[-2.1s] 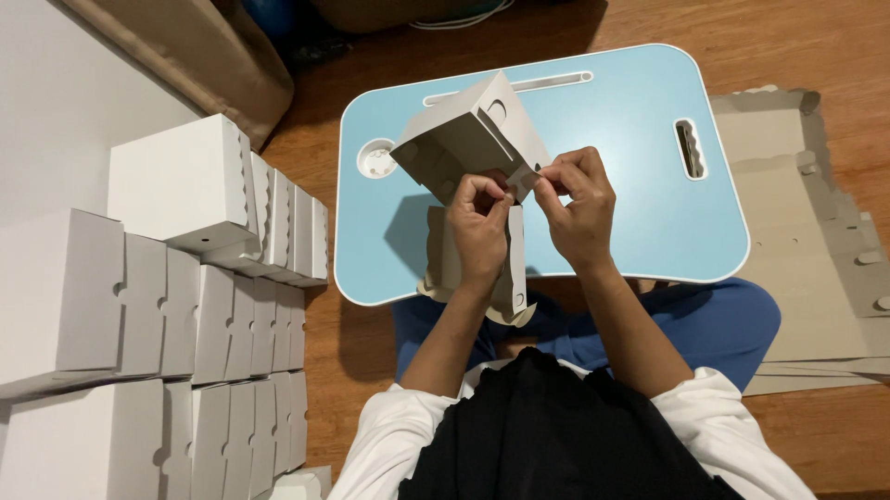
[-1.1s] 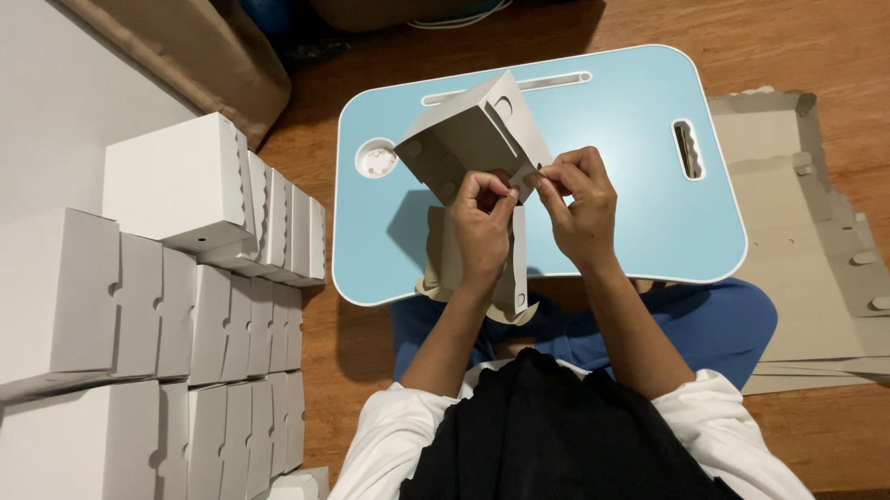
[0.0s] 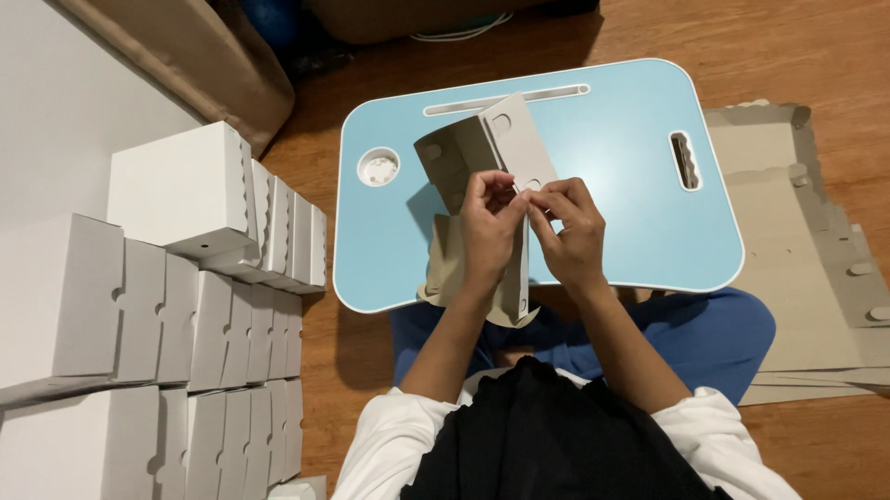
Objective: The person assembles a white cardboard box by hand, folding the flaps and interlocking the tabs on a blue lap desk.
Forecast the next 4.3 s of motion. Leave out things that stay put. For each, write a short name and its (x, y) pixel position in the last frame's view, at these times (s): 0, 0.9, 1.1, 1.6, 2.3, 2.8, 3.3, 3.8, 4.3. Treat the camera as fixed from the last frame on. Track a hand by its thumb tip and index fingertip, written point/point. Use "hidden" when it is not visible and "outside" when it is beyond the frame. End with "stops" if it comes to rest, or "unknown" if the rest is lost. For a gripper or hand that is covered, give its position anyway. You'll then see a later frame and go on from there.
white cardboard box with scalloped lid: (484, 175) (536, 206) (553, 204) (550, 204) (576, 200) (562, 202) (557, 201) (539, 195) (540, 194)
left hand: (529, 192)/(510, 180) (541, 259)/(554, 256) (521, 237)/(525, 242) (468, 190)/(452, 184) (607, 255)/(598, 242) (622, 227)/(602, 229) (600, 221)/(599, 219) (611, 218)/(608, 215) (607, 218)/(611, 210)
right hand: (527, 200)/(529, 193) (640, 204)/(625, 194) (674, 180)/(654, 171) (609, 112)/(606, 116) (647, 181)/(657, 156) (617, 215)/(626, 194) (623, 223)/(630, 222) (614, 219)/(619, 217) (614, 216)/(618, 214)

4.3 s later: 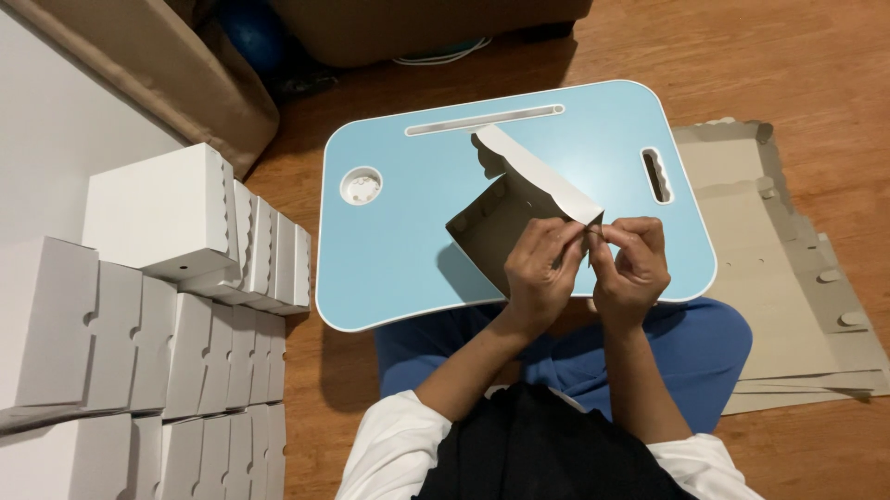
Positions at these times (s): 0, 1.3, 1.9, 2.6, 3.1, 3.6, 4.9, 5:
white cardboard box with scalloped lid: (517, 208) (513, 201) (512, 200) (506, 209) (501, 214) (496, 215) (493, 216) (489, 219)

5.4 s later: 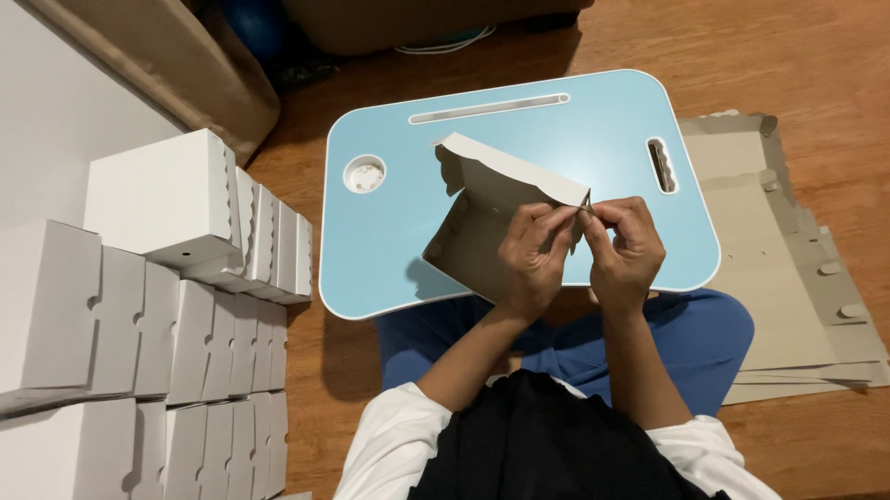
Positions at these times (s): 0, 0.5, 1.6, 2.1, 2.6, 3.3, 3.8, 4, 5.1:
white cardboard box with scalloped lid: (498, 208) (499, 206) (498, 226) (500, 212) (499, 209) (497, 189) stops
left hand: (571, 217)/(575, 206) (577, 217)/(576, 209) (583, 220)/(577, 216) (577, 217)/(574, 214) (569, 216)/(570, 211) (558, 209)/(557, 198) (561, 208)/(560, 197) (561, 208)/(561, 198) (567, 204)/(571, 198)
right hand: (584, 209)/(586, 209) (585, 212)/(588, 213) (586, 211)/(592, 213) (588, 210)/(592, 216) (581, 212)/(586, 214) (574, 205)/(579, 203) (567, 203)/(572, 200) (568, 202)/(572, 201) (575, 198)/(578, 203)

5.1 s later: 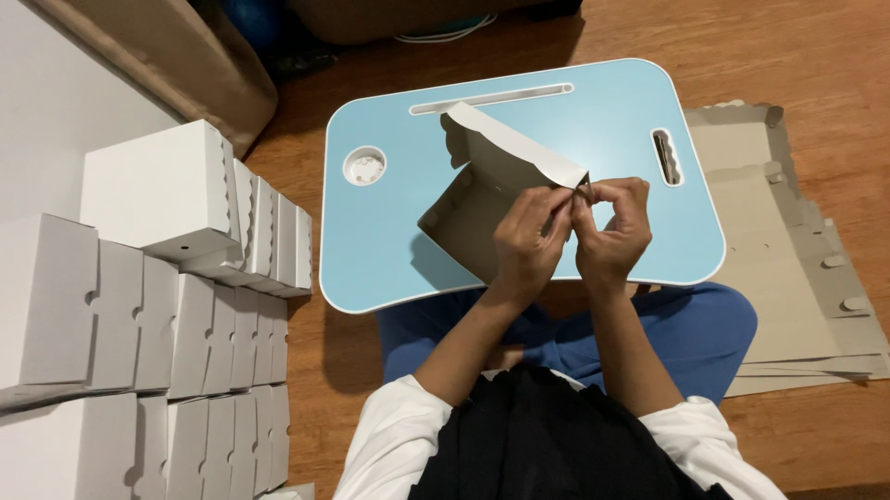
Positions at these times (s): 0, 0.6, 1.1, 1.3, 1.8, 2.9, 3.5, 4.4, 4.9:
white cardboard box with scalloped lid: (496, 183) (496, 177) (494, 173) (495, 173) (491, 172) (479, 171) (471, 166) stops
left hand: (569, 197)/(574, 191) (567, 196)/(566, 186) (555, 192)/(554, 179) (556, 191)/(555, 179) (555, 193)/(557, 184) (542, 190)/(541, 183) (531, 186)/(525, 177) (535, 186)/(534, 173) (533, 188)/(533, 174)
right hand: (577, 191)/(580, 196) (569, 189)/(573, 188) (565, 189)/(569, 184) (565, 188)/(568, 185) (562, 191)/(564, 185) (553, 186)/(552, 181) (543, 181)/(544, 174) (545, 178)/(545, 172) (542, 183)/(541, 179)

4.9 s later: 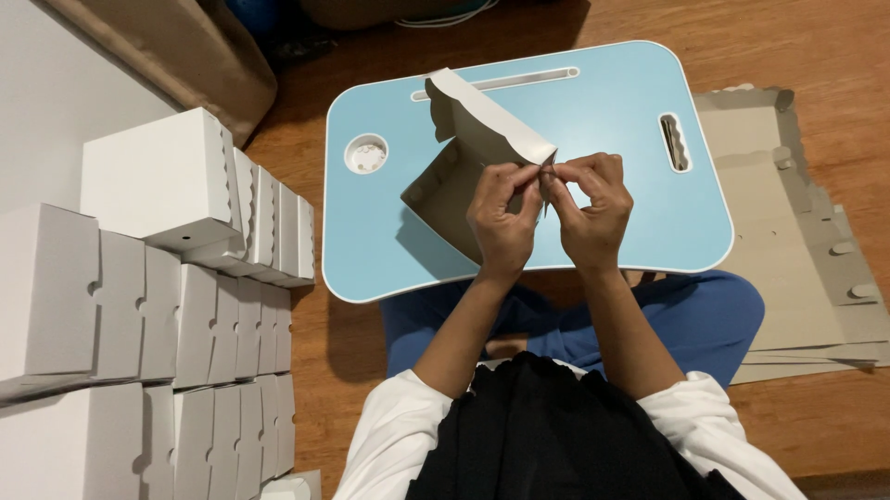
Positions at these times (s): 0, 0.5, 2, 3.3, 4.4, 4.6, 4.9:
white cardboard box with scalloped lid: (474, 158) (475, 158) (493, 182) (474, 206) (498, 197) (488, 212) (480, 206)
left hand: (537, 177)/(538, 163) (539, 176)/(540, 162) (491, 210)/(480, 204) (547, 246)/(545, 199) (563, 212)/(560, 187) (572, 210)/(572, 200) (567, 192)/(566, 182)
right hand: (547, 172)/(546, 168) (550, 171)/(551, 166) (613, 136)/(613, 95) (552, 237)/(556, 188) (597, 218)/(622, 178) (608, 212)/(611, 182) (606, 207)/(592, 193)

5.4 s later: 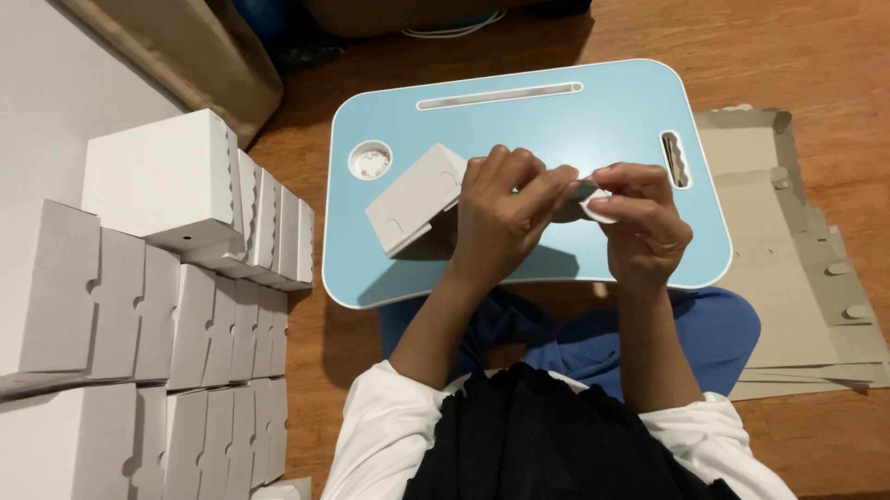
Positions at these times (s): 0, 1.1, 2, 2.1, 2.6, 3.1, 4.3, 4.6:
white cardboard box with scalloped lid: (466, 201) (486, 182) (488, 189) (487, 190) (487, 185) (484, 185) (471, 181) (508, 183)
left hand: (573, 182)/(572, 175) (586, 207)/(571, 188) (588, 209)/(578, 190) (582, 205)/(569, 187) (579, 199)/(575, 191) (573, 193)/(568, 191) (552, 184)/(536, 174) (549, 195)/(544, 176)
right hand: (595, 206)/(590, 206) (586, 187)/(588, 177) (601, 196)/(601, 196) (598, 196)/(599, 195) (601, 183)/(599, 186) (591, 186)/(591, 190) (567, 210)/(566, 177) (621, 153)/(592, 124)

